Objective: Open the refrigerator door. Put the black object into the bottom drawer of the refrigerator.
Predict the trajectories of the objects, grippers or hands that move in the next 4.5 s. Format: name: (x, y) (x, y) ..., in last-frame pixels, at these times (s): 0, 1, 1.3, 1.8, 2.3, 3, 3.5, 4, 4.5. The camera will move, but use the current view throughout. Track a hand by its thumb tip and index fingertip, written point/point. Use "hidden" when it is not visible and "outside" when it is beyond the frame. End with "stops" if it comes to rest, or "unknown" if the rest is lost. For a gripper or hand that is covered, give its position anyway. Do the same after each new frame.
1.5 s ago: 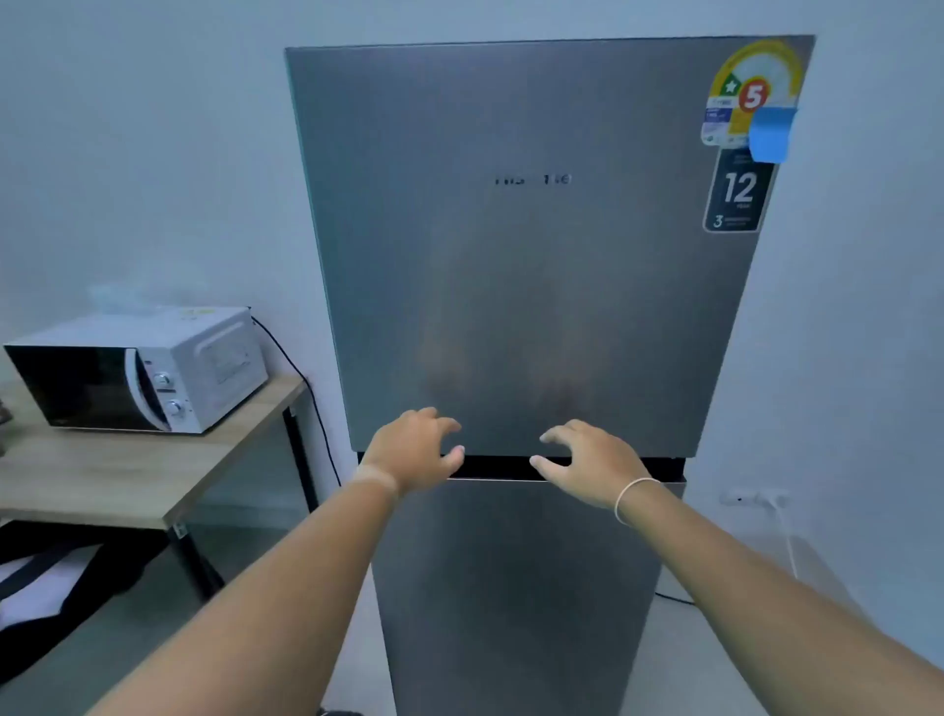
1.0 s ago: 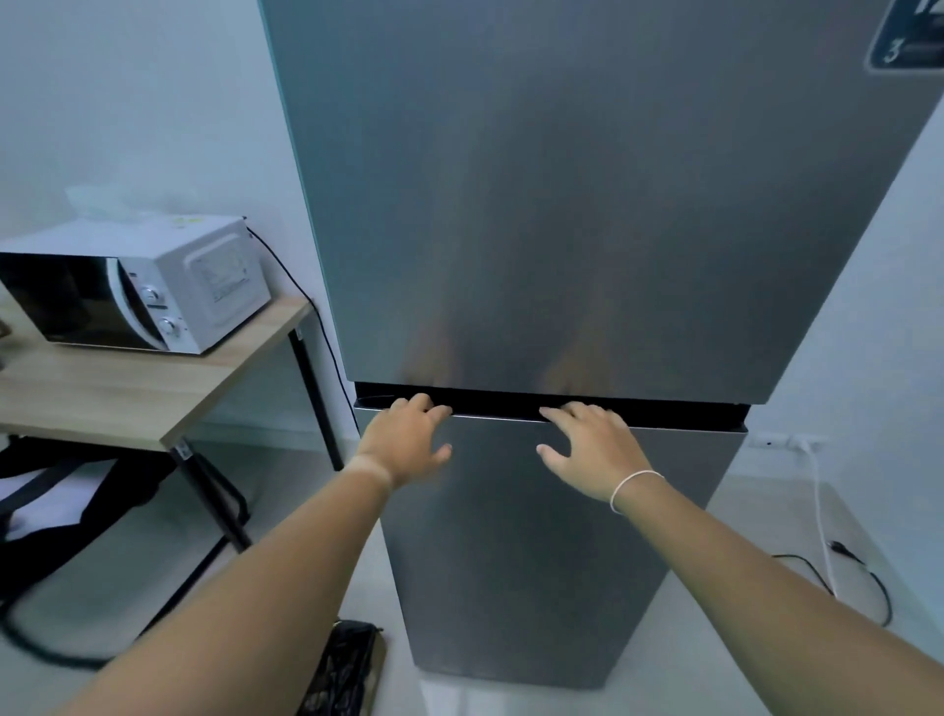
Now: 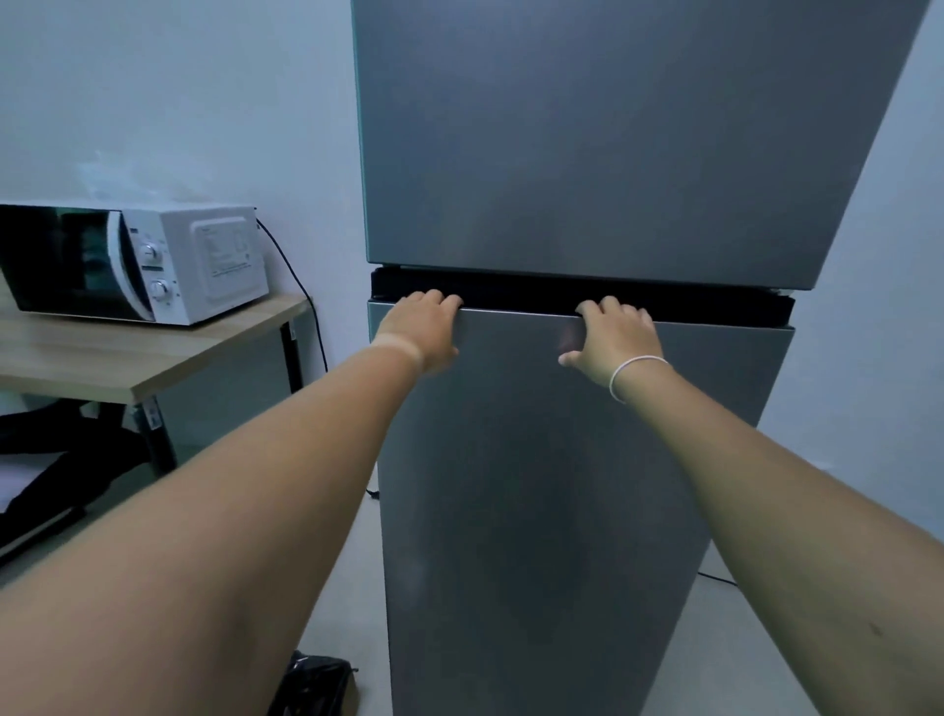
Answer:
grey lower refrigerator door: (549, 509) (607, 608) (642, 690) (736, 708) (791, 675) (857, 633) stops
left hand: (456, 347)/(454, 295) (637, 469)/(628, 381) outside/(839, 618) unknown
right hand: (558, 354)/(581, 311) (654, 545)/(733, 406) outside/(820, 642) outside unknown

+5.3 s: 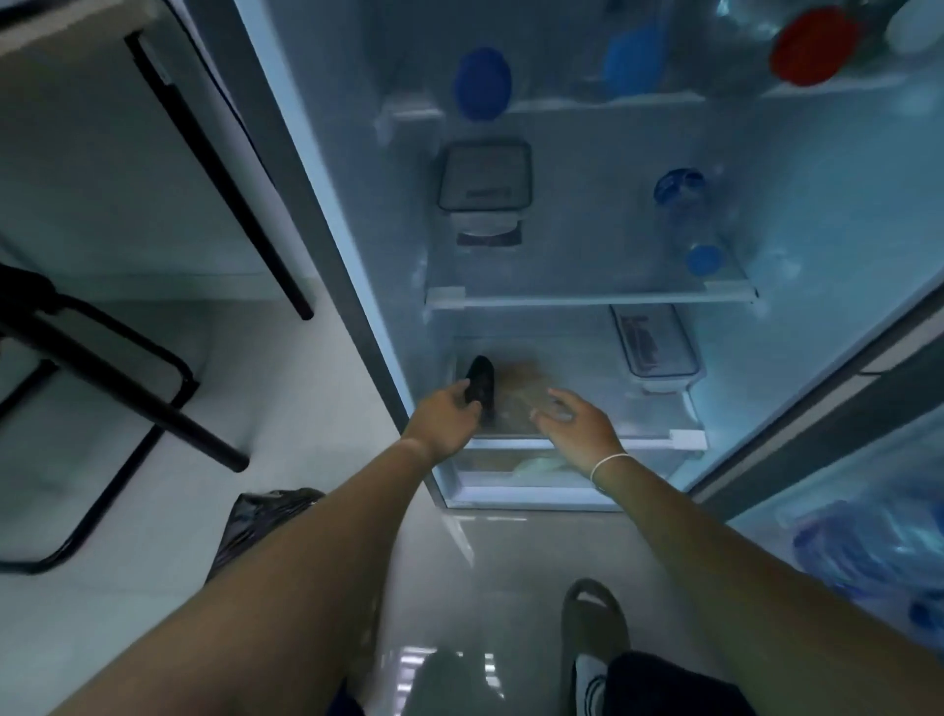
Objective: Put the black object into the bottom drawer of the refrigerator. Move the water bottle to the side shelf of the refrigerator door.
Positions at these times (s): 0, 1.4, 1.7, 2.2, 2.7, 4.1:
black oblong object: (479, 385) (495, 411) (484, 442) (346, 509) hidden hidden
left hand: (476, 403)/(466, 380) (478, 419)/(487, 412) (462, 447)/(475, 440) (321, 521)/(329, 520) (211, 549)/(226, 534) (562, 412)/(562, 399)
right hand: (532, 413)/(544, 390) (507, 431)/(503, 412) (497, 463)/(491, 441) (365, 533)/(360, 502) (277, 564)/(249, 563) (622, 454)/(612, 449)

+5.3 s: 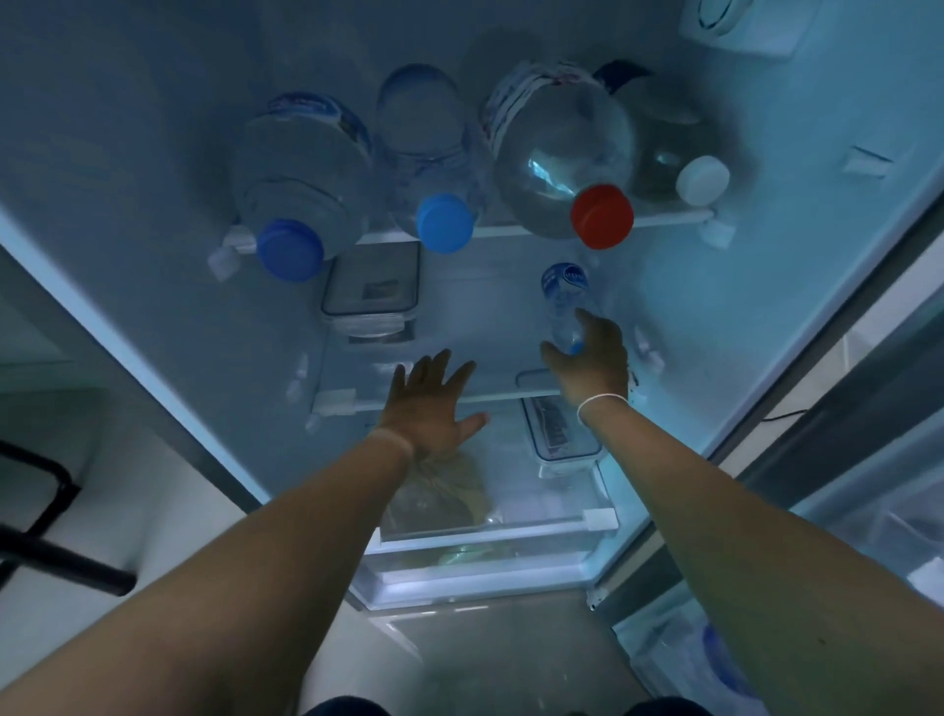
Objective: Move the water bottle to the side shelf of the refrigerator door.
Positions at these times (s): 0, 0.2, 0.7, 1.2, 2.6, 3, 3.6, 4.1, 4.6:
small water bottle with blue cap and blue label: (568, 303) (568, 303) (566, 297) (572, 311) outside outside outside outside outside
left hand: (486, 411)/(471, 356) (479, 406)/(466, 356) (453, 400)/(456, 360) (453, 401)/(456, 361) outside outside outside outside outside
right hand: (546, 338)/(577, 309) (541, 335)/(583, 299) (543, 326)/(585, 287) (547, 340)/(586, 312) outside unknown

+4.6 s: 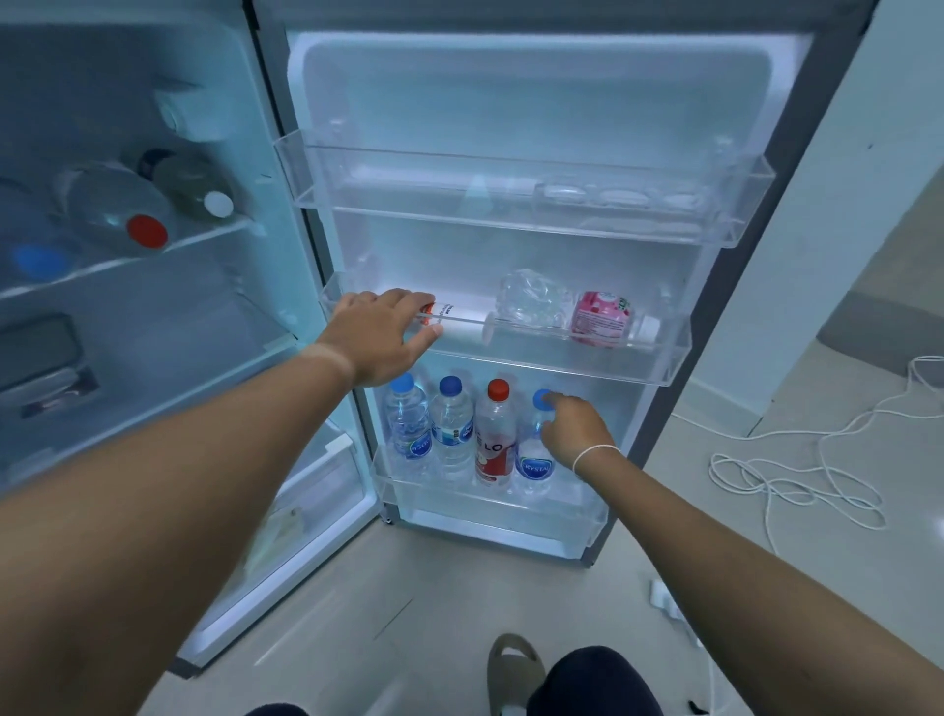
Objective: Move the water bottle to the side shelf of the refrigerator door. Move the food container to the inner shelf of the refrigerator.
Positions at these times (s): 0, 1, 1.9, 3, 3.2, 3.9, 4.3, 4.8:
clear bottle with pink label: (581, 313) (561, 312) (556, 417) (575, 467) (574, 466) (579, 472) stops
left hand: (438, 326)/(430, 296) (439, 327)/(430, 297) (439, 324)/(428, 297) (440, 324)/(429, 297) (440, 323)/(429, 297) (435, 329)/(428, 291) (302, 347)/(286, 296) (239, 431)/(224, 427)
right hand: (551, 420)/(539, 398) (555, 324)/(587, 320) (568, 428)/(570, 387) (573, 466)/(574, 446) (575, 468)/(575, 440) (544, 462)/(538, 435) (392, 476)/(396, 455) (288, 452)/(298, 447)

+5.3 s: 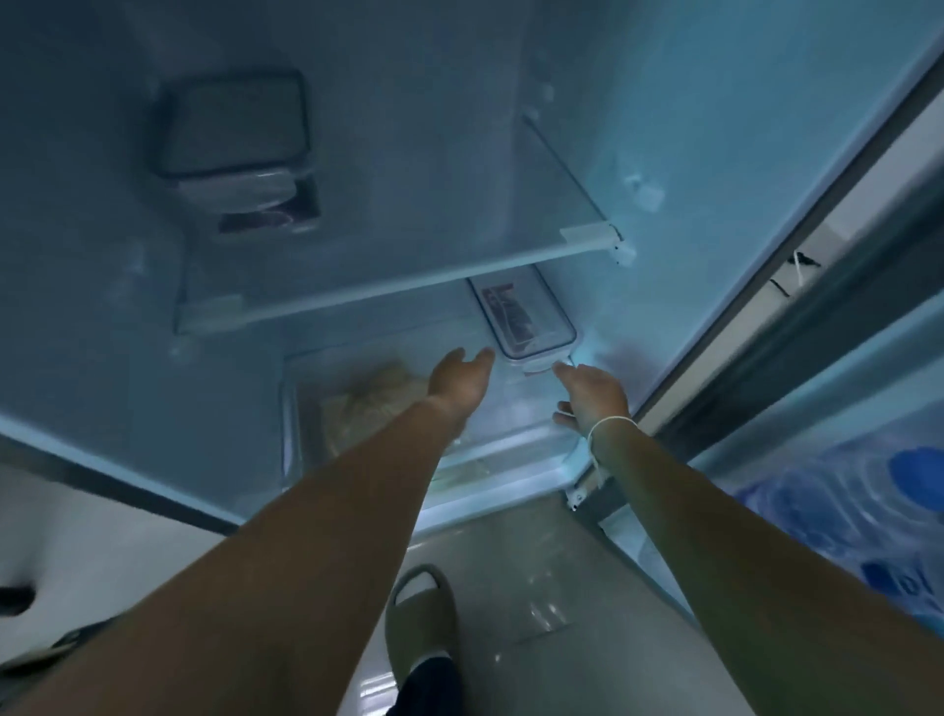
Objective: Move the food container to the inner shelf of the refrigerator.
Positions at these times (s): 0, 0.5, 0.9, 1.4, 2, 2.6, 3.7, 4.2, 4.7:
rectangular clear food container with red packet inside: (522, 313) (519, 303) (514, 337) (530, 401) (492, 307) (413, 194) (382, 126) (378, 117) (386, 114)
left hand: (493, 343)/(462, 350) (508, 324)/(496, 342) (496, 354)/(492, 371) (508, 428)/(514, 447) (467, 341)/(455, 392) (386, 213)/(376, 255) (286, 209)/(275, 135) (286, 207)/(278, 139) (346, 161)/(344, 76)
right hand: (550, 359)/(566, 364) (550, 338)/(562, 348) (539, 369)/(556, 375) (574, 447)/(587, 446) (561, 369)/(590, 378) (467, 228)/(471, 260) (418, 136)/(452, 188) (409, 114)/(430, 176) (492, 117)/(520, 194)

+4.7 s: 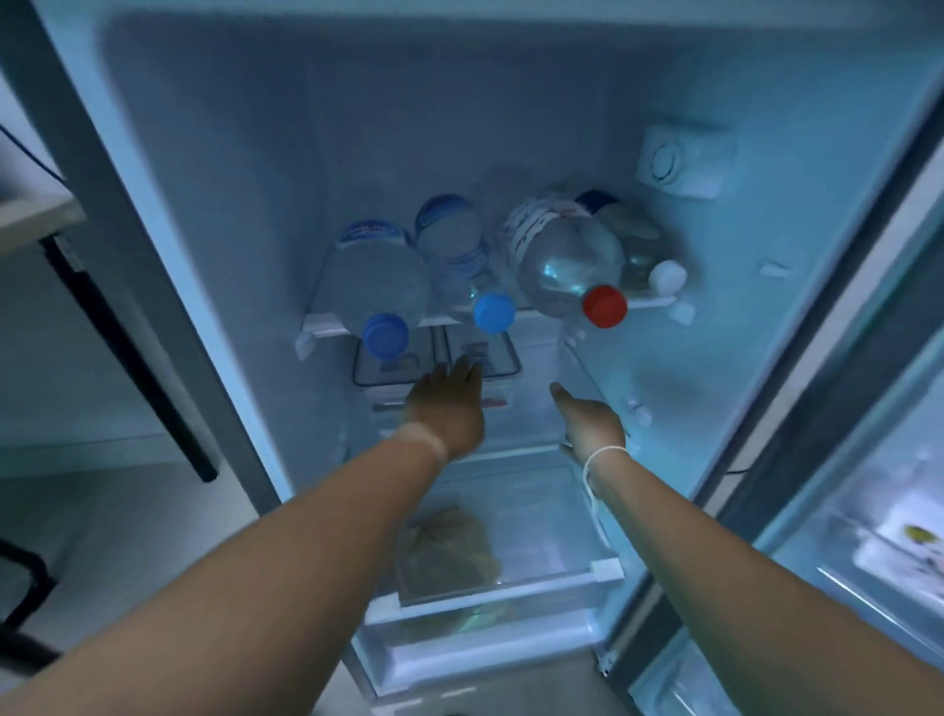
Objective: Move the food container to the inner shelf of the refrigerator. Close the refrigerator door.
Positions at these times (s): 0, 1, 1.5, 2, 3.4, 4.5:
left hand: (472, 401)/(473, 356) outside unknown

